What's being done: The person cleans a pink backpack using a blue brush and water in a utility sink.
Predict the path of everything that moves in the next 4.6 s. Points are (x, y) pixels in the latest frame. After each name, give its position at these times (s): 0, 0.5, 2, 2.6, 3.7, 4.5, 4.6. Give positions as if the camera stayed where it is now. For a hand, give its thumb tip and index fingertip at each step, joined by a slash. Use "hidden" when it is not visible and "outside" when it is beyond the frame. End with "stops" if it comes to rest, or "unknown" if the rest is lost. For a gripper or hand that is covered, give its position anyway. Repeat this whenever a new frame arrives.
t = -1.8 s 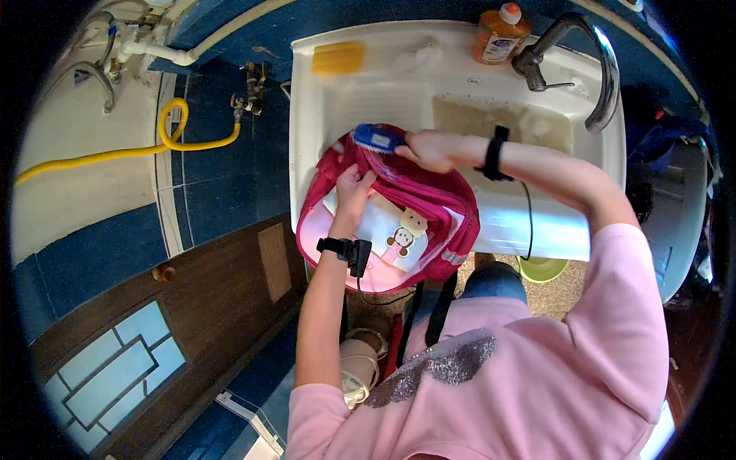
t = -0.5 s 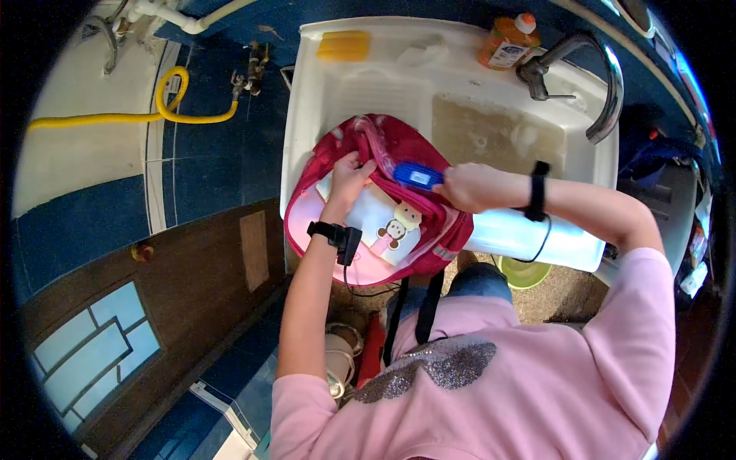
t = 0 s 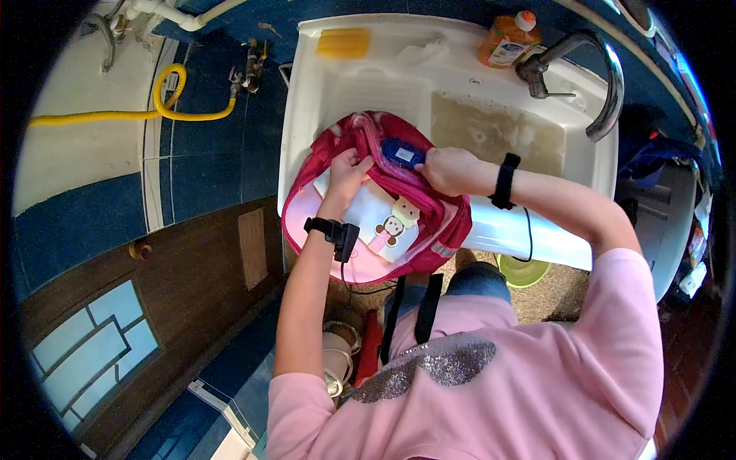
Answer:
blue scrub brush: (408, 156) (430, 179) (433, 185) (372, 113) (396, 162) (416, 173) (407, 166)
right hand: (426, 180)/(447, 188) (448, 194)/(467, 194) (447, 199)/(464, 195) (385, 125)/(400, 131) (409, 170)/(431, 178) (431, 185)/(453, 194) (424, 182)/(446, 191)

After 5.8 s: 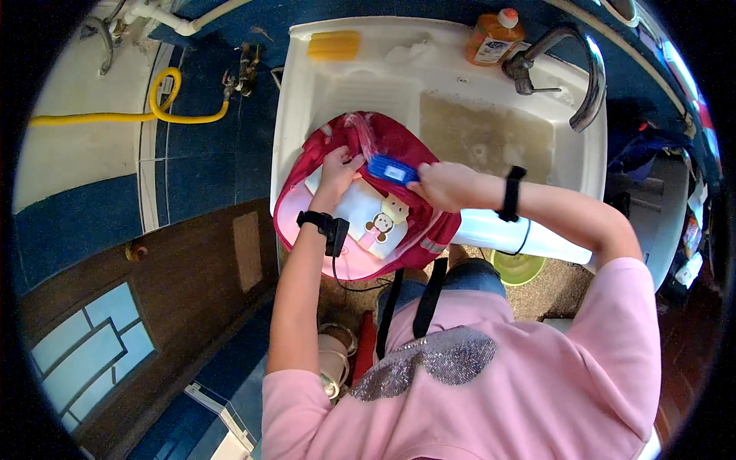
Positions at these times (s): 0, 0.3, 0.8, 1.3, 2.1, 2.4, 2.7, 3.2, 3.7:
blue scrub brush: (396, 172) (392, 164) (415, 176) (421, 177) (378, 138) (370, 106) (388, 144) (390, 134) (372, 115)
right hand: (413, 187)/(433, 185) (405, 176)/(429, 177) (428, 188)/(451, 189) (438, 193)/(456, 188) (392, 151)/(415, 157) (376, 119)/(392, 125) (397, 155)/(420, 163) (398, 145)/(418, 159) (379, 133)/(393, 140)

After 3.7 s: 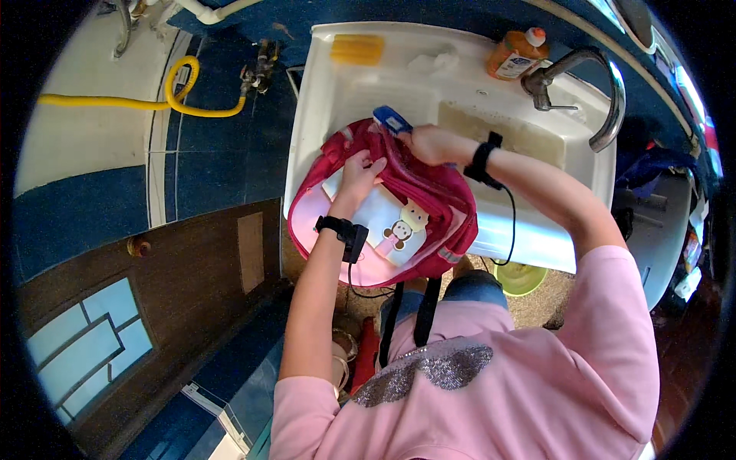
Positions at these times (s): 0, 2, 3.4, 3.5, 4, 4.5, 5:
pink backpack: (383, 205) (395, 186) (400, 183) stops
blue scrub brush: (394, 122) (477, 217) (418, 166) (425, 174) (427, 174) (425, 179) (421, 178)
left hand: (384, 159)/(373, 154) (341, 136)/(344, 142) (391, 169)/(381, 154) (394, 167)/(384, 153) (393, 163)/(385, 158) (387, 164)/(382, 159) (386, 165)/(378, 164)
right hand: (401, 140)/(413, 148) (492, 235)/(498, 236) (432, 187)/(440, 200) (438, 190)/(445, 205) (439, 191)/(444, 207) (437, 200)/(446, 213) (432, 200)/(441, 210)

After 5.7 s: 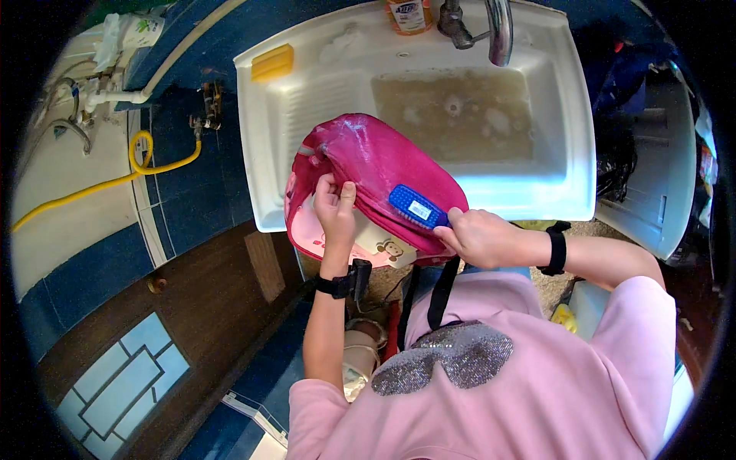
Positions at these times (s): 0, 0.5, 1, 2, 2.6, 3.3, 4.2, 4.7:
blue scrub brush: (422, 210) (386, 196) (387, 196) (369, 166) (391, 191) (456, 99) (367, 135) (354, 133)
left hand: (350, 180)/(346, 178) (342, 182)/(339, 181) (342, 184)/(340, 179) (347, 181)/(347, 176) (343, 184)/(344, 180) (356, 188)/(353, 183) (365, 185)/(364, 166) (365, 187)/(360, 167)
right hand: (440, 234)/(459, 231) (407, 220)/(427, 219) (408, 219)/(429, 212) (386, 189)/(408, 188) (409, 215)/(430, 210) (455, 116)/(466, 120) (375, 157)/(384, 162) (363, 161)/(372, 161)

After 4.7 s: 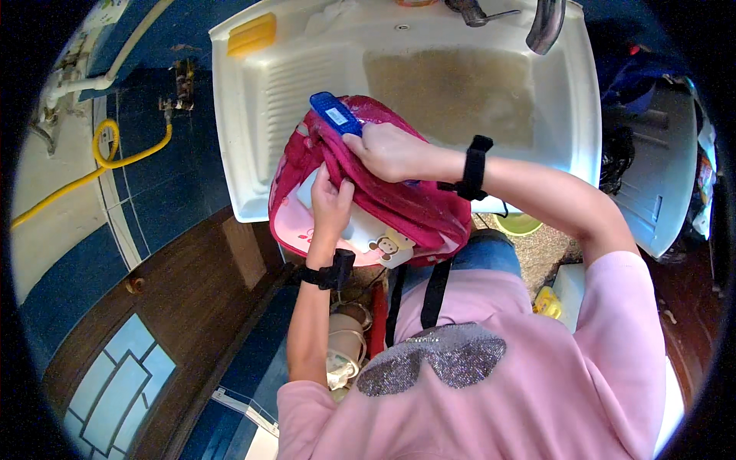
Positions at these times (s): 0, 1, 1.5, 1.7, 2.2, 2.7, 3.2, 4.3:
blue scrub brush: (339, 117) (367, 173) (382, 182) (342, 133) (372, 160) (410, 189) (383, 164) (430, 200)
left hand: (351, 178)/(344, 155) (336, 185)/(329, 163) (344, 175)/(340, 150) stops
right hand: (350, 150)/(358, 149) (388, 197)/(413, 191) (404, 207)/(425, 196) (370, 159)/(391, 150) (393, 184)/(415, 173) (429, 217)/(450, 204) (401, 186)/(425, 182) (448, 220)/(470, 212)

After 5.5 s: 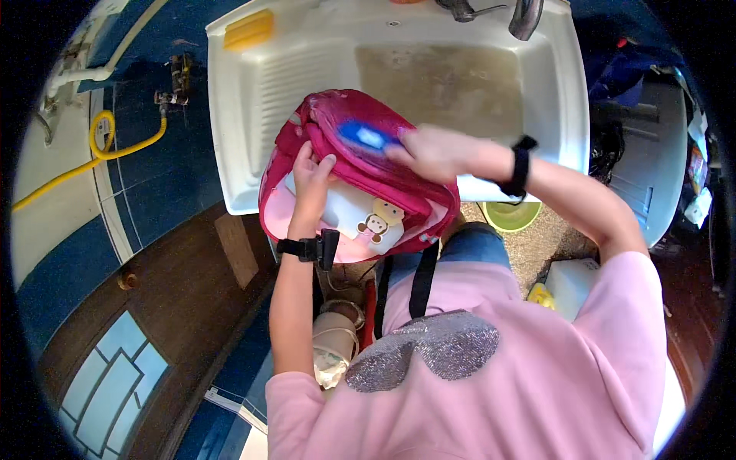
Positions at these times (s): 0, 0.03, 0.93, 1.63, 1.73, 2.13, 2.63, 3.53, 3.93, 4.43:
pink backpack: (358, 182) (360, 180) (370, 176) (364, 159) (361, 158) (354, 162) (356, 162) (357, 164) (359, 164) (368, 161)
blue scrub brush: (371, 137) (389, 153) (408, 140) (447, 102) (455, 126) (398, 134) (435, 152) (441, 157) (408, 144) (426, 127)
left hand: (336, 153)/(330, 136) (335, 153)/(330, 136) (399, 189)/(399, 181) (370, 171)/(368, 153) (374, 173)/(369, 152) (384, 171)/(380, 156) (388, 167)/(384, 150) (384, 168)/(380, 152) (383, 164)/(382, 154) (420, 148)/(411, 162)
right hand: (388, 149)/(409, 155) (405, 165)/(424, 172) (417, 146)/(431, 159) (466, 116)/(464, 111) (485, 149)/(474, 119) (428, 146)/(412, 131) (469, 172)/(450, 153) (472, 178)/(453, 159) (438, 162)/(420, 144) (449, 144)/(435, 127)

